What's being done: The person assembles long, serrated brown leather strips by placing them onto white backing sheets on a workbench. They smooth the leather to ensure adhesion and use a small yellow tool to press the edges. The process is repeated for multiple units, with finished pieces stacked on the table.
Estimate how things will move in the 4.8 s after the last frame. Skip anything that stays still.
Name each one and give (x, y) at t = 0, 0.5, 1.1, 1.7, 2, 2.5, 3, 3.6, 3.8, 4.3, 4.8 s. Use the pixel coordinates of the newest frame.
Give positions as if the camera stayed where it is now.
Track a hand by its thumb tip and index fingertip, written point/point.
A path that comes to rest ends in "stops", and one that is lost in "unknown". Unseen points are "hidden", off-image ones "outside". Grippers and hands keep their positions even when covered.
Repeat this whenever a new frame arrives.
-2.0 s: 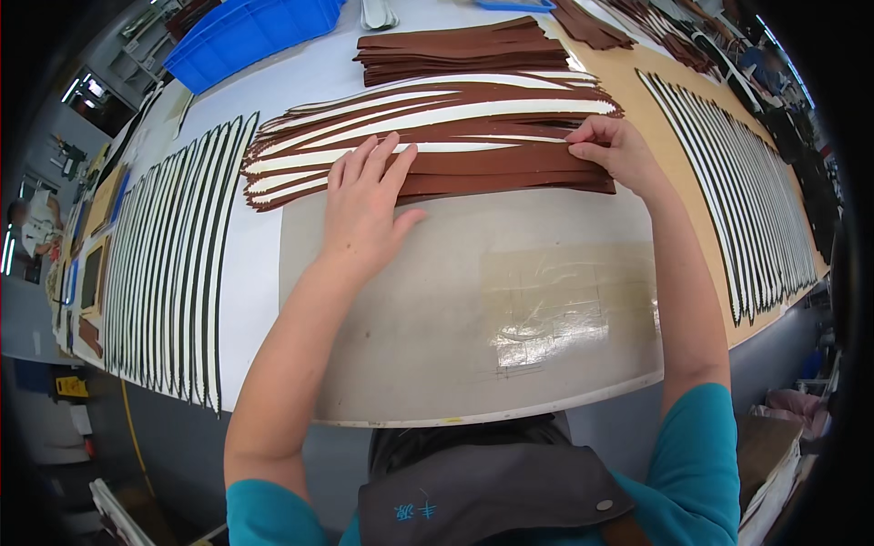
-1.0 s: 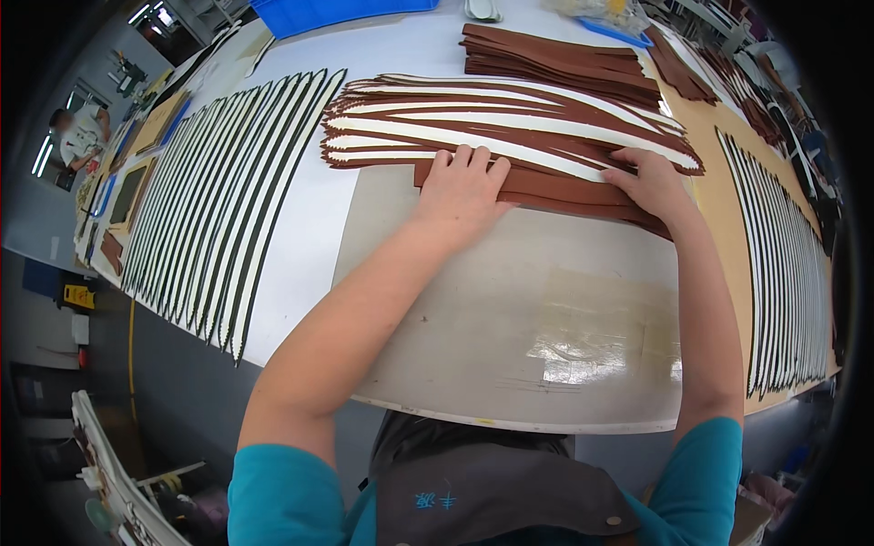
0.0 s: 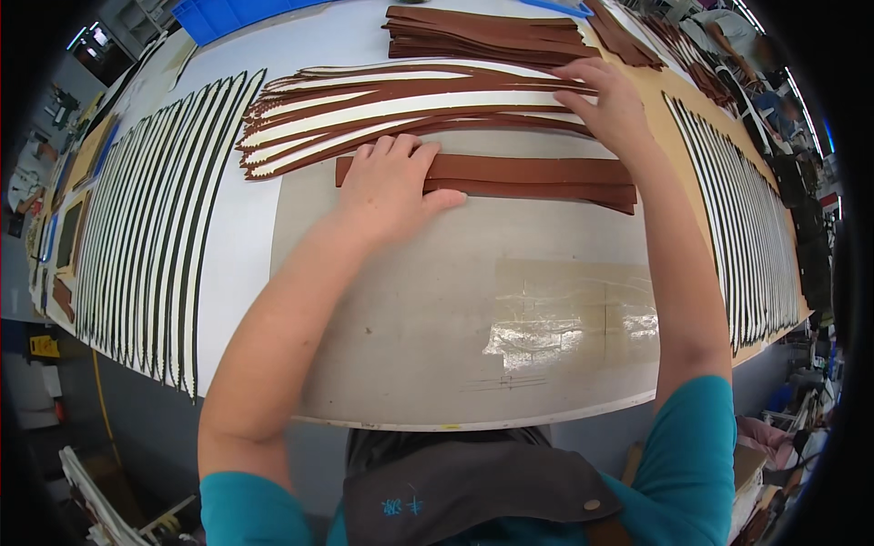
small bundle of plain brown leather strips: (494, 177) (489, 187) (505, 10) (508, 29) (500, 20) (500, 20) hidden hidden hidden hidden hidden
bundle of brown serrated strips with white backing: (430, 101) (467, 91) (467, 91) (467, 91) (467, 91) (469, 96) (484, 102) (495, 102) (502, 93) (492, 97) (470, 104)
left hand: (450, 197)/(428, 148) (390, 207)/(396, 175) (418, 27)/outside (446, 21)/(441, 2) (449, 62)/(438, 58) (450, 77)/(430, 82) (443, 137)/(432, 69) (435, 134)/(424, 70) (439, 128)/(431, 73) (431, 130)/(431, 77) (446, 130)/(436, 88)
right hand: (551, 104)/(553, 79) (596, 220)/(593, 184) (599, 38)/(582, 2) (580, 39)/(569, 18) (564, 87)/(558, 66) (543, 100)/(545, 87) (563, 142)/(546, 93) (564, 133)/(552, 97) (563, 121)/(556, 96) (573, 136)/(554, 111) (574, 135)/(547, 98)

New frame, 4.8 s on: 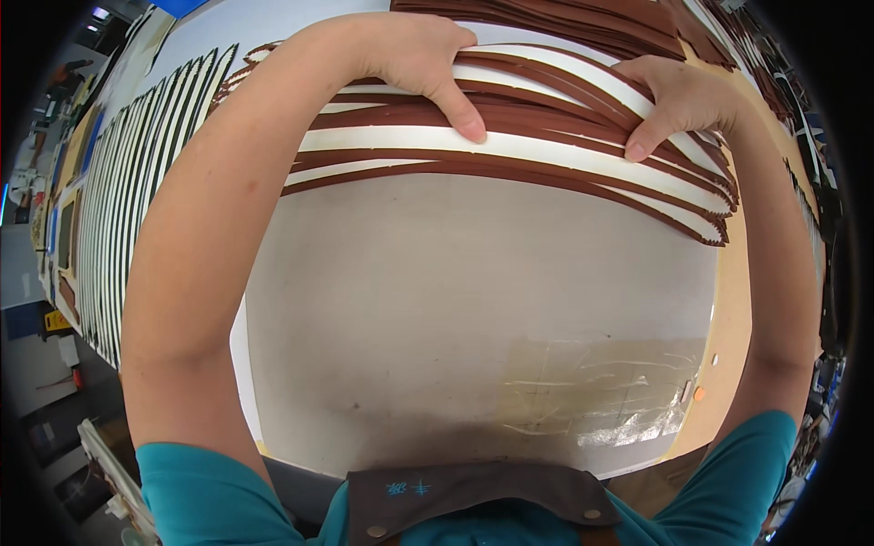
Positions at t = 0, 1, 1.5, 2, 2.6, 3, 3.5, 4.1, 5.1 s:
bundle of brown serrated strips with white backing: (498, 119) (516, 243) (532, 257) (531, 238) (511, 224) (509, 219) (511, 202) (502, 173) (502, 173)
single brown serrated strip with white backing: hidden hidden hidden (546, 275) (525, 270) (522, 268) (522, 264) (524, 350) (528, 397)
left hand: (461, 139)/(451, 67) (482, 286)/(459, 198) (439, 335)/(490, 169) (441, 310)/(478, 176) (454, 301)/(482, 181) (460, 301)/(483, 178) (455, 281)/(482, 168) (405, 342)/(415, 303) (301, 374)/(299, 354)
right hand: (638, 163)/(605, 92) (665, 277)/(627, 218) (631, 315)/(615, 179) (591, 303)/(591, 193) (579, 298)/(593, 192) (572, 309)/(601, 195) (583, 294)/(614, 202) (597, 413)/(646, 356) (624, 421)/(658, 394)

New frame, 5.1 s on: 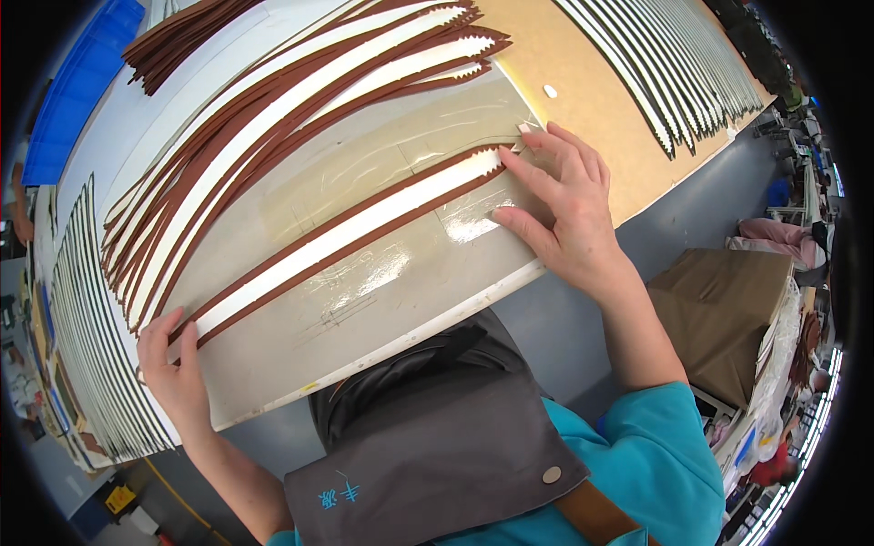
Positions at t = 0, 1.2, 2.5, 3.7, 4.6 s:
single brown serrated strip with white backing: (335, 239) (346, 224) (349, 226) (350, 228) (332, 241)
left hand: (187, 329)/(179, 313) (377, 227)/(398, 197) (382, 228)/(408, 195) unknown

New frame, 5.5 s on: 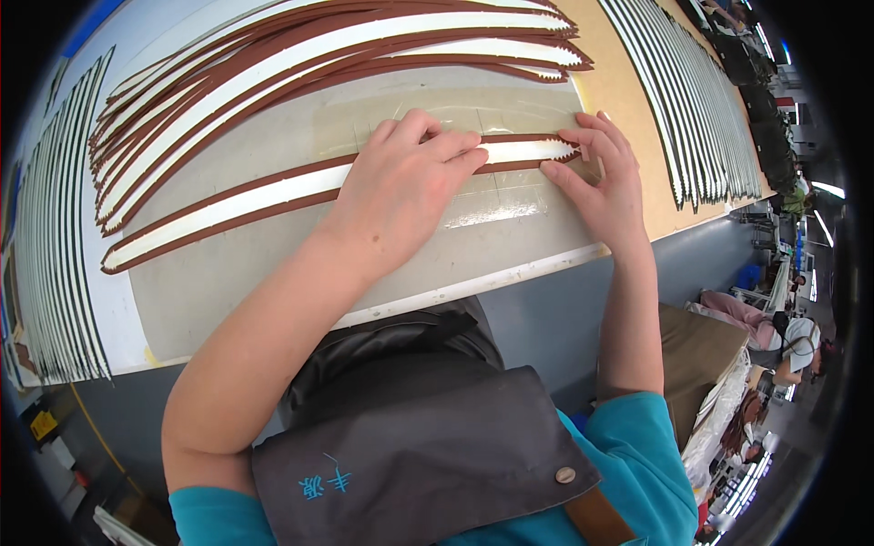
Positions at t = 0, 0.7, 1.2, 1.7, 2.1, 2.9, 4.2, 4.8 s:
single brown serrated strip with white backing: (341, 177) (335, 174) (330, 175) (318, 182) (323, 185) (333, 176) (339, 177) (317, 197)
left hand: (442, 180)/(477, 156) (447, 173)/(480, 157) (481, 171)/(477, 140) (452, 167)/(464, 145) (445, 169)/(455, 138) (393, 180)/(412, 157) (371, 190)/(380, 152) (371, 191)/(386, 173)
right hand: (545, 168)/(567, 136) (510, 148)/(513, 132) (505, 159)/(499, 144) (487, 206)/(492, 154) (468, 217)/(478, 158) (457, 214)/(467, 161) (463, 176)/(465, 138) (485, 198)/(488, 172)

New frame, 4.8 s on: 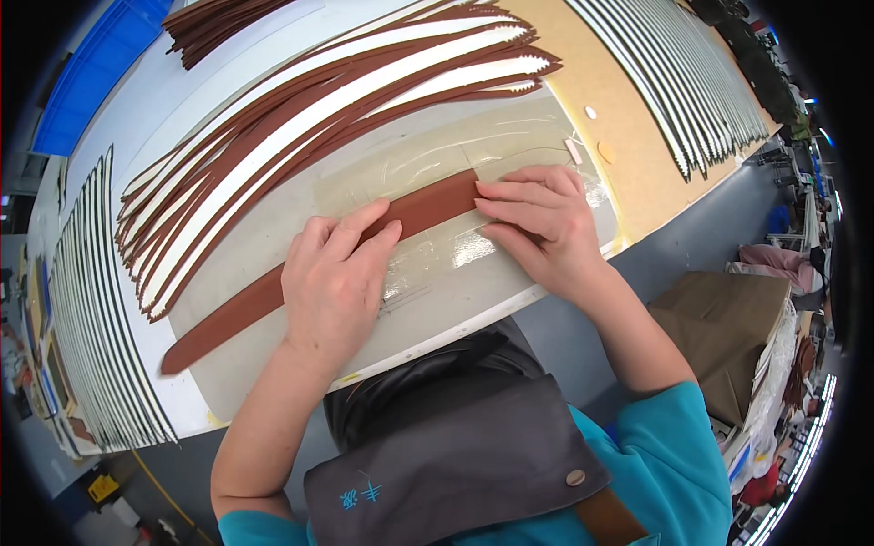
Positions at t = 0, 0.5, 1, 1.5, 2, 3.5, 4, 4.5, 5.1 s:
single brown serrated strip with white backing: (335, 262) (341, 248) (340, 249) (327, 260) (341, 248) (322, 252) (328, 250) (316, 252) (308, 264)
small yellow tool: (605, 152) (605, 152) (605, 152) (605, 152) (605, 152) (605, 152) (603, 150) (527, 161) (370, 202)
left hand: (381, 246)/(390, 227) (380, 250)/(391, 230) (379, 253)/(389, 232) (356, 266)/(364, 237) (343, 267)/(361, 237) (358, 254)/(370, 224) (354, 254)/(365, 226) (347, 253)/(359, 226) (360, 254)/(374, 226)
right hand: (488, 227)/(484, 202) (488, 239)/(480, 199) (491, 236)/(478, 197) (495, 228)/(482, 196) (491, 231)/(480, 201) (630, 140)/(633, 132) (592, 145)/(605, 145) (360, 203)/(366, 195) (388, 189)/(390, 181)

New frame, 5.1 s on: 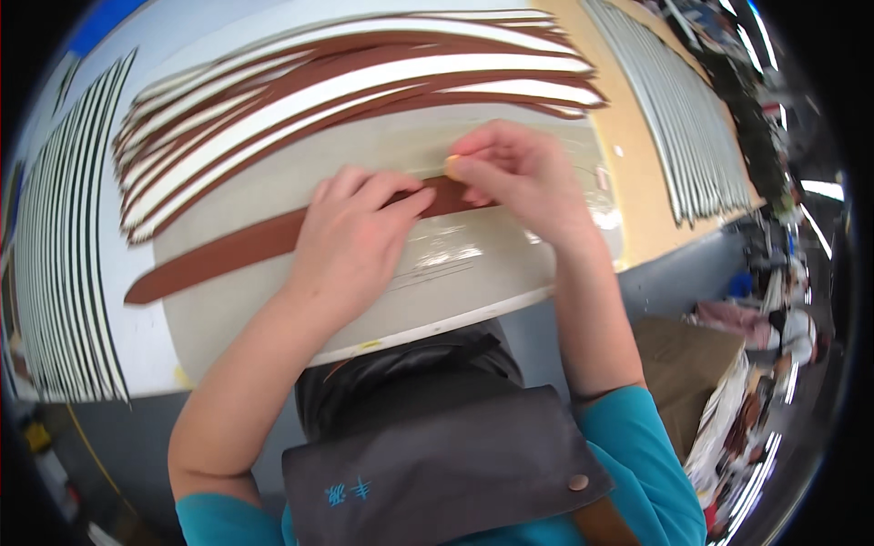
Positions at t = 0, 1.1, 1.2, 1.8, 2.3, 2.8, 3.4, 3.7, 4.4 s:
single brown serrated strip with white backing: (341, 218) (318, 227) (319, 227) (318, 227) (318, 226) (314, 226) (313, 226) (319, 224) (355, 205)
small yellow tool: (452, 167) (421, 173) (421, 175) (429, 174) (424, 177) (437, 215) (433, 218) (564, 184) (623, 198)
left hand: (400, 221)/(422, 196) (406, 228)/(428, 203) (407, 228)/(428, 203) (406, 228)/(429, 200) (407, 228)/(430, 201) (404, 224)/(428, 199) (403, 225)/(427, 199) (400, 221)/(425, 196) (379, 213)/(393, 187)
right hand: (448, 164)/(448, 158) (445, 170)/(450, 171) (444, 169)/(450, 171) (453, 167)/(461, 166) (447, 167)/(456, 168) (462, 209)/(471, 209) (458, 207)/(467, 211) (575, 180)/(578, 181) (607, 189)/(607, 187)

